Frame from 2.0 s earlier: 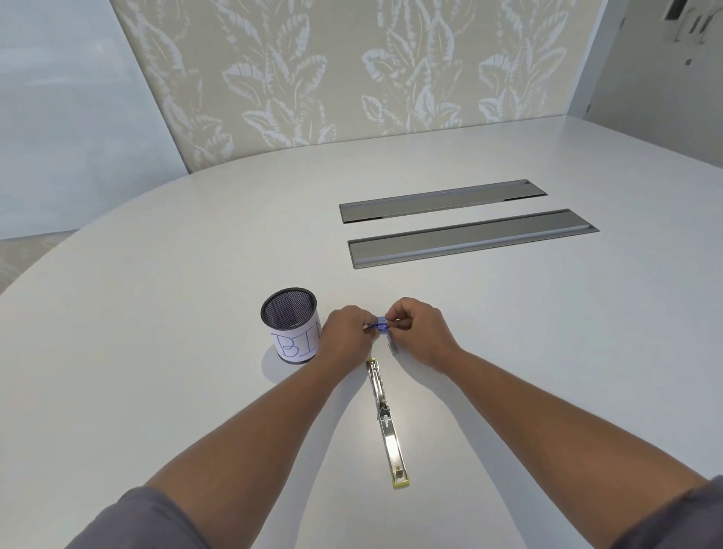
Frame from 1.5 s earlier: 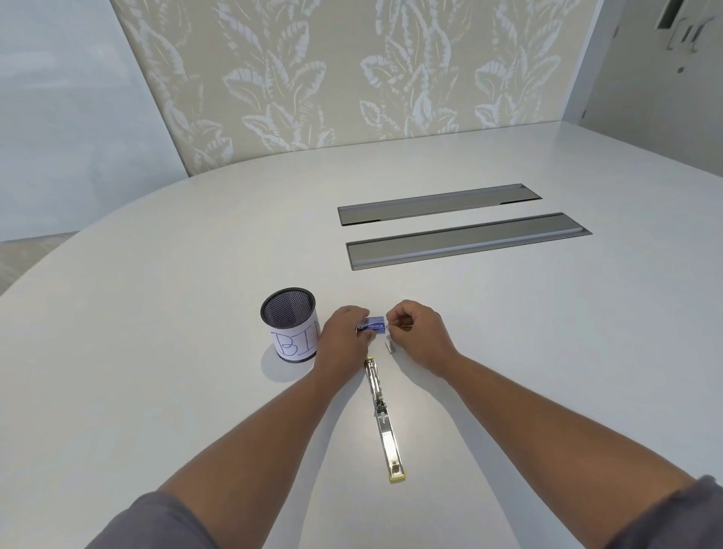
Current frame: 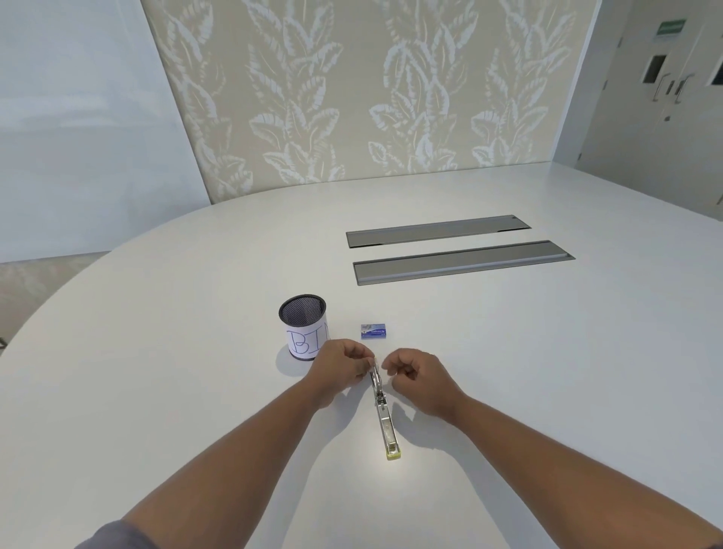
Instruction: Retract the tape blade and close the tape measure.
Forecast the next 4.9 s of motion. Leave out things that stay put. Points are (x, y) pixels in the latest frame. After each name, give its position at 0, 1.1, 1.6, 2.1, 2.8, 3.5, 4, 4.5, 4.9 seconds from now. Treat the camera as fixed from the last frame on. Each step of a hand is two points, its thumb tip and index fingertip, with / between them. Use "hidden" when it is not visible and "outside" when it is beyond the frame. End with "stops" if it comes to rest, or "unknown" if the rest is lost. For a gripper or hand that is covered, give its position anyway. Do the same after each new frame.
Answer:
left hand: (372, 365)/(373, 363) (367, 369)/(369, 368) (372, 374)/(372, 374) (375, 387)/(364, 360) (365, 367)/(366, 361) (360, 368)/(362, 362) (362, 366)/(364, 361) (363, 366)/(363, 364) (367, 371)/(362, 364)
right hand: (397, 381)/(385, 372) (382, 392)/(375, 387) (380, 391)/(376, 387) (383, 392)/(379, 389) (382, 390)/(378, 387) (374, 382)/(366, 378) (371, 381)/(361, 379) (372, 379)/(370, 346) (365, 412)/(371, 346)

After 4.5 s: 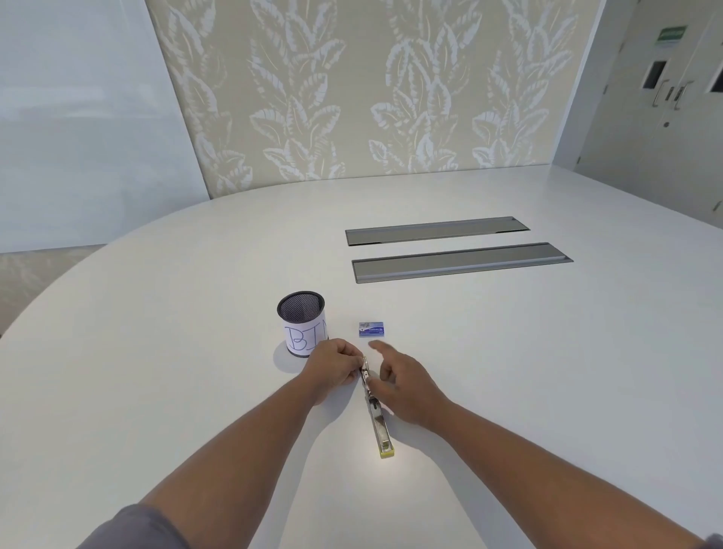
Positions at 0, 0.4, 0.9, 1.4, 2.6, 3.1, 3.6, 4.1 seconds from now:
metal stapler with yellow tips: (375, 409) (375, 406) (379, 397) (374, 383) (369, 370) stops
left hand: (360, 364)/(361, 362) (365, 369)/(360, 362) (366, 367)/(360, 363) (369, 369)/(359, 366) (364, 335)/(360, 364) (361, 349)/(364, 360) (358, 336)/(358, 359) (356, 339)/(352, 365)
right hand: (370, 377)/(367, 344) (362, 410)/(369, 343) (377, 411)/(372, 352) (380, 371)/(387, 349) (379, 371)/(385, 378) (364, 370)/(377, 376) (369, 382)/(371, 366) (365, 375)/(372, 373)

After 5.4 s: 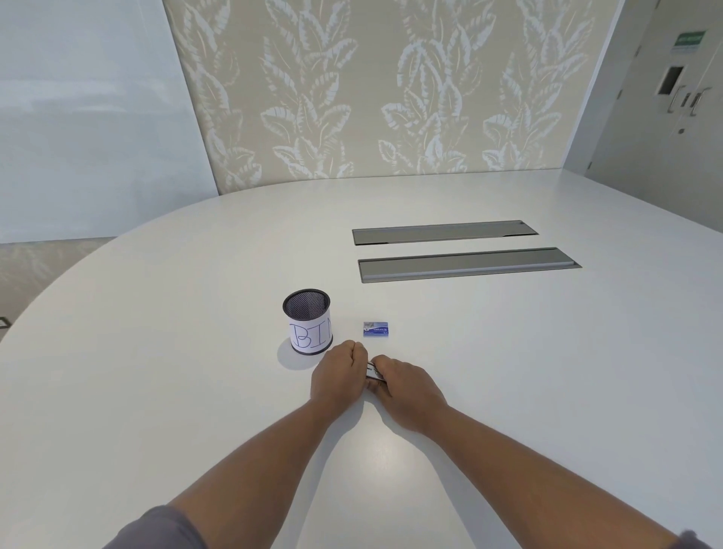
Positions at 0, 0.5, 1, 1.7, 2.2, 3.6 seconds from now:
left hand: (356, 347)/(354, 367) (356, 350)/(354, 366) (354, 349)/(353, 366) (353, 369)/(358, 339) (358, 377)/(360, 345) (361, 397)/(352, 355)
right hand: (367, 377)/(384, 380) (368, 378)/(384, 381) (367, 376)/(382, 381) (373, 366)/(374, 350) (375, 373)/(372, 348) (390, 378)/(388, 375)

